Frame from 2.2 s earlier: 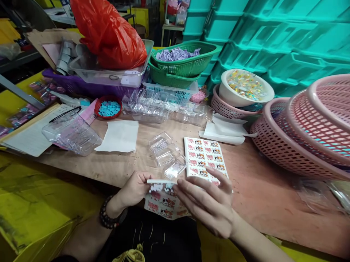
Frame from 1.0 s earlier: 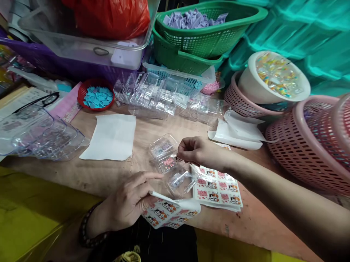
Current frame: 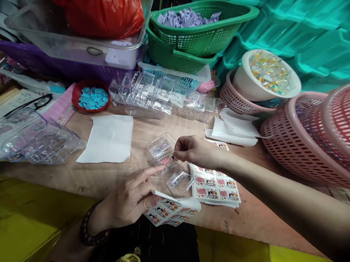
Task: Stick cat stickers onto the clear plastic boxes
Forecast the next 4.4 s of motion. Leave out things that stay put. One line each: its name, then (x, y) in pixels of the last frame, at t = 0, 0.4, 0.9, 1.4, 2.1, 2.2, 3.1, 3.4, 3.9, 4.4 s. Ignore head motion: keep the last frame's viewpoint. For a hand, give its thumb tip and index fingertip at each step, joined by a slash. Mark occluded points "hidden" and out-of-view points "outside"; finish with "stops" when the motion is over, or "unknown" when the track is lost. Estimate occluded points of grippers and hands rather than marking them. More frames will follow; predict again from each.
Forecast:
cat sticker sheet: (171, 208) (168, 209) (167, 211) (155, 237) (159, 207) (161, 205) (102, 196) (122, 193) (170, 202) (191, 211)
small bunch of clear plastic boxes: (170, 163) (170, 163) (170, 163) (172, 163) (169, 160) (169, 159) (105, 125) (95, 128) stops
left hand: (157, 196)/(155, 199) (159, 191)/(154, 198) (160, 191)/(159, 197) (144, 194)/(142, 201) (157, 172)/(157, 176) (158, 171)/(158, 174) (61, 178)/(76, 159) (85, 182)/(104, 173) (158, 187)/(153, 177) (181, 195)/(177, 184)
right hand: (176, 155)/(178, 156) (172, 157)/(178, 157) (187, 146)/(191, 149) (194, 171)/(192, 174) (181, 157)/(182, 150) (180, 156)/(175, 152) (101, 117)/(110, 117) (90, 124)/(112, 122) (188, 204)/(190, 187) (210, 200)/(208, 203)

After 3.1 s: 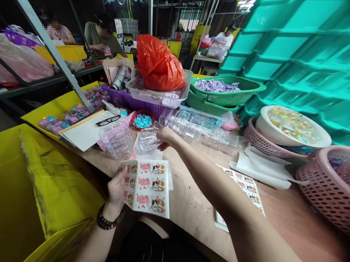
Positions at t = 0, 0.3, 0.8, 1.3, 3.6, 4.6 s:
cat sticker sheet: (145, 187) (164, 187) (201, 204) (218, 222) hidden (162, 252)
left hand: (127, 165)/(134, 156) (145, 170)/(151, 170) (192, 188)/(185, 183) (209, 204)/(204, 197) unknown
right hand: (150, 134)/(153, 135) (155, 136)/(161, 138) (218, 202)/(218, 197) (236, 212)/(234, 219) (209, 220)/(235, 201) (197, 199)/(200, 206)

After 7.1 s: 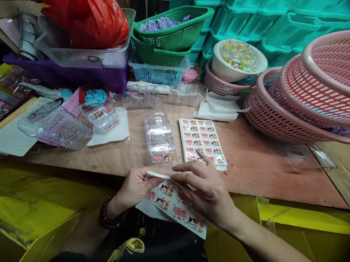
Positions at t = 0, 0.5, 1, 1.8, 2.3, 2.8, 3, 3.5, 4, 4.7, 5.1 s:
cat sticker sheet: (172, 204) (158, 189) (162, 176) (156, 174) (156, 175) (156, 170) (156, 170) (157, 178) (168, 188) (178, 197) (167, 194)
cat sticker: hidden (174, 191) (161, 146) (158, 144) (159, 144) (160, 145) stops
left hand: (165, 178)/(163, 182) (157, 180)/(158, 188) (144, 180)/(151, 179) (141, 174)/(146, 172) (141, 174)/(146, 172) (144, 170)/(146, 170) (143, 169)/(143, 170) (144, 168)/(145, 173) (163, 168)/(163, 167) (167, 166)/(168, 166) (164, 180)/(162, 185)
right hand: (177, 178)/(172, 180) (186, 186)/(179, 188) (158, 144)/(170, 145) (156, 139)/(166, 145) (159, 140)/(166, 144) (164, 142)/(167, 145) (163, 143)/(173, 143) (167, 141)/(175, 142) (170, 172)/(170, 169) (181, 165)/(177, 168) (185, 193)/(176, 192)

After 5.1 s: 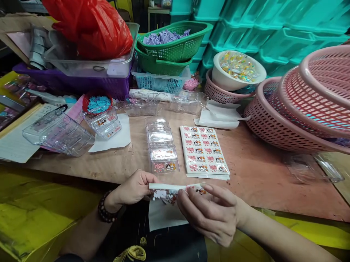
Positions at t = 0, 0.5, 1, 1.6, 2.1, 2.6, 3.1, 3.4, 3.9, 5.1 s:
cat sticker sheet: (168, 205) (165, 192) (156, 174) (150, 171) (150, 172) (151, 172) (150, 175) (149, 176) (152, 189) (138, 174)
long bunch of clear plastic boxes: (162, 146) (162, 146) (162, 146) (162, 146) (162, 146) (162, 146) (162, 146) (162, 146) (162, 145) (153, 132)
cat sticker: (166, 195) (157, 209) (160, 137) (162, 135) (160, 136) (160, 136) (161, 138) (163, 138) (161, 136) hidden
left hand: (166, 191)/(164, 195) (158, 182)/(161, 189) (136, 163)/(143, 163) (141, 155)/(144, 154) (141, 155)/(143, 154) (142, 155)/(144, 155) (146, 154)/(147, 157) (147, 154)/(148, 157) (140, 161)/(142, 165) (119, 151)/(132, 141)
right hand: (187, 205)/(178, 204) (181, 211)/(168, 213) (165, 132)/(170, 130) (160, 127)/(168, 133) (156, 130)/(164, 133) (156, 132)/(164, 134) (159, 135)/(164, 133) (166, 133)/(175, 128) (171, 135)/(170, 148) (164, 145)/(156, 137)

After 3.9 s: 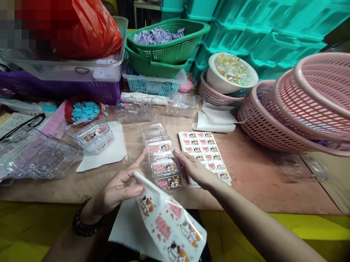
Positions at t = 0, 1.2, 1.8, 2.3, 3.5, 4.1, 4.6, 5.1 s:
cat sticker sheet: (159, 222) (138, 200) (179, 226) (177, 258) (159, 216) (159, 216) (157, 209) (158, 212)
long bunch of clear plastic boxes: (162, 158) (151, 143) (160, 150) stops
cat sticker: hidden hidden hidden (189, 231) (164, 151) (164, 151) (163, 152) (165, 149)
left hand: (140, 185)/(142, 189) (114, 176)/(128, 159) (167, 205)/(163, 193) (167, 208)/(159, 209) (156, 174)/(164, 161) (156, 173)/(163, 158) (156, 170)/(161, 153) (156, 169)/(160, 154)
right hand: (173, 148)/(171, 161) (166, 162)/(156, 151) (185, 207)/(183, 200) (210, 215)/(201, 232) (162, 150)/(166, 150) (162, 149)/(166, 150) (162, 151)/(166, 150) (170, 138)/(178, 137)

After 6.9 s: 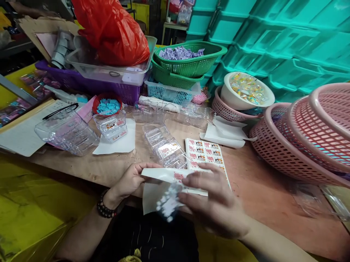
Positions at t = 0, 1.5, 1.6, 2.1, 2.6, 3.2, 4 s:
cat sticker sheet: (164, 186) (129, 170) (129, 170) (131, 172) (131, 174) (137, 171) (165, 211)
left hand: (157, 177)/(160, 170) (147, 141)/(152, 138) (147, 141)/(152, 137) (149, 145)/(157, 132) (149, 145)/(155, 135) (123, 134)/(131, 138) (155, 189)/(157, 185)

